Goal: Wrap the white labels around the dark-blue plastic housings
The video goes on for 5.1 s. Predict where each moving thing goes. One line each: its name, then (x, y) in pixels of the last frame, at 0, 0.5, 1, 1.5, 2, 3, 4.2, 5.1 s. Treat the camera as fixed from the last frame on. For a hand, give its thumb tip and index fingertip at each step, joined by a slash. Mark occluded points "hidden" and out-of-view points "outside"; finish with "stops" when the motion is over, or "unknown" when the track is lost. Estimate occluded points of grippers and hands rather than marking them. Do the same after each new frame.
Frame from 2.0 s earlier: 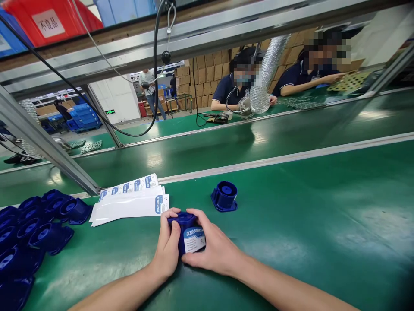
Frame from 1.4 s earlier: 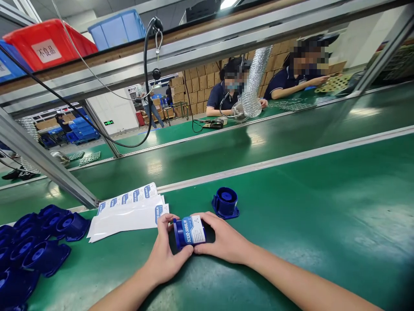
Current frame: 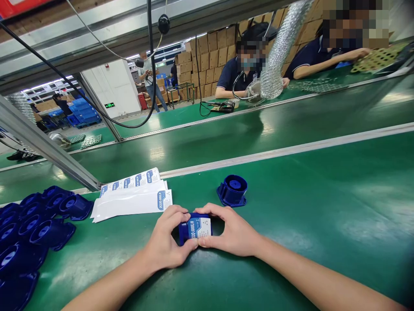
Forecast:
white and blue label: (199, 228) (197, 234) (197, 243) (200, 228) (201, 232) (204, 233) (204, 231) (206, 237)
left hand: (198, 241)/(191, 222) (197, 240)/(194, 223) (192, 233)/(189, 217) (195, 233)/(188, 216) (198, 237)/(191, 221) (202, 240)/(193, 228) (203, 235)/(192, 222) (198, 220)/(191, 222)
right hand: (197, 242)/(194, 216) (203, 227)/(202, 232) (212, 254)/(194, 258) (198, 244)/(191, 205) (199, 241)/(192, 209) (205, 245)/(194, 214) (208, 245)/(197, 218) (207, 234)/(200, 221)

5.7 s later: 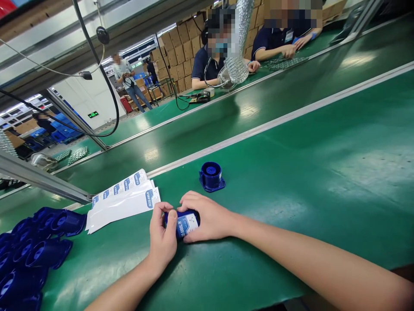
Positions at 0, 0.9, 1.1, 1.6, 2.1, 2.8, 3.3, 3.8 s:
dark-blue plastic housing: (183, 224) (181, 228) (182, 229) (185, 232) (186, 230) (184, 204) (175, 218) (174, 211)
white and blue label: (187, 225) (184, 232) (187, 230) (190, 237) (191, 236) (188, 207) (175, 225) (169, 218)
left hand: (172, 209)/(173, 212) (169, 211)/(171, 207) (171, 212)/(171, 207) (173, 216)/(174, 209) (176, 215)/(172, 207) (152, 207)/(161, 194) (156, 209)/(166, 193) (174, 214)/(175, 200)
right hand: (187, 243)/(178, 216) (183, 240)/(174, 220) (183, 243)/(178, 228) (175, 232)/(175, 227) (186, 229)/(179, 220) (187, 189)/(174, 205) (179, 222)/(168, 211) (172, 227)/(169, 211)

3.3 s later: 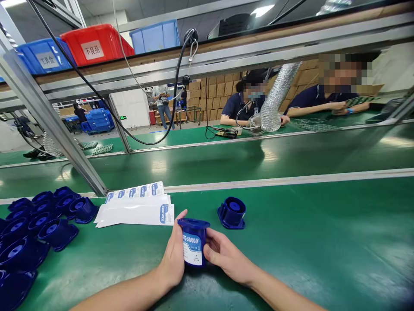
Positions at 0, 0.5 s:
white and blue label: (192, 249) (187, 240)
left hand: (177, 225)/(185, 212) (194, 237)/(193, 222)
right hand: (203, 248)/(187, 232) (193, 251)/(186, 232)

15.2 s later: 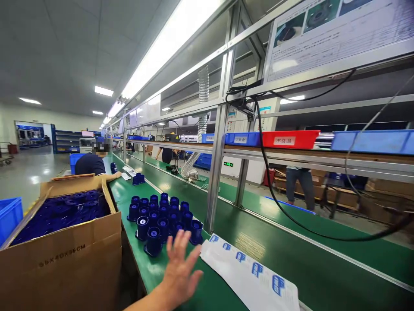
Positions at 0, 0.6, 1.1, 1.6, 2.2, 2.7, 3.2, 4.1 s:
bunch of dark-blue plastic housings: (153, 220) (147, 209) (145, 199) (144, 191) (149, 188) (151, 185) stops
left hand: (197, 274)/(201, 247) (150, 225)/(129, 211) (148, 211)/(130, 203) (138, 194)/(122, 194) (134, 188)/(128, 186) (141, 199)/(138, 197) (155, 219)/(155, 215) (260, 306)/(278, 294)

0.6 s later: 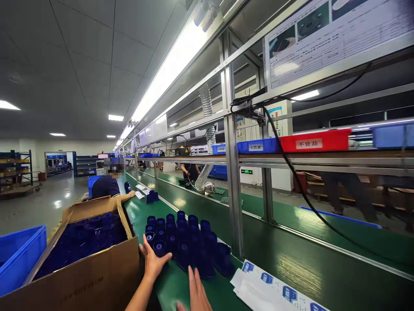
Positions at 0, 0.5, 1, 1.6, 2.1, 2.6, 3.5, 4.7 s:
bunch of dark-blue plastic housings: (163, 233) (161, 222) (158, 212) (164, 208) (166, 205) stops
left hand: (168, 252)/(144, 235) (165, 234)/(145, 227) (153, 215)/(136, 216) (148, 208)/(142, 207) (156, 220)/(153, 218) (173, 245)/(173, 239) outside outside

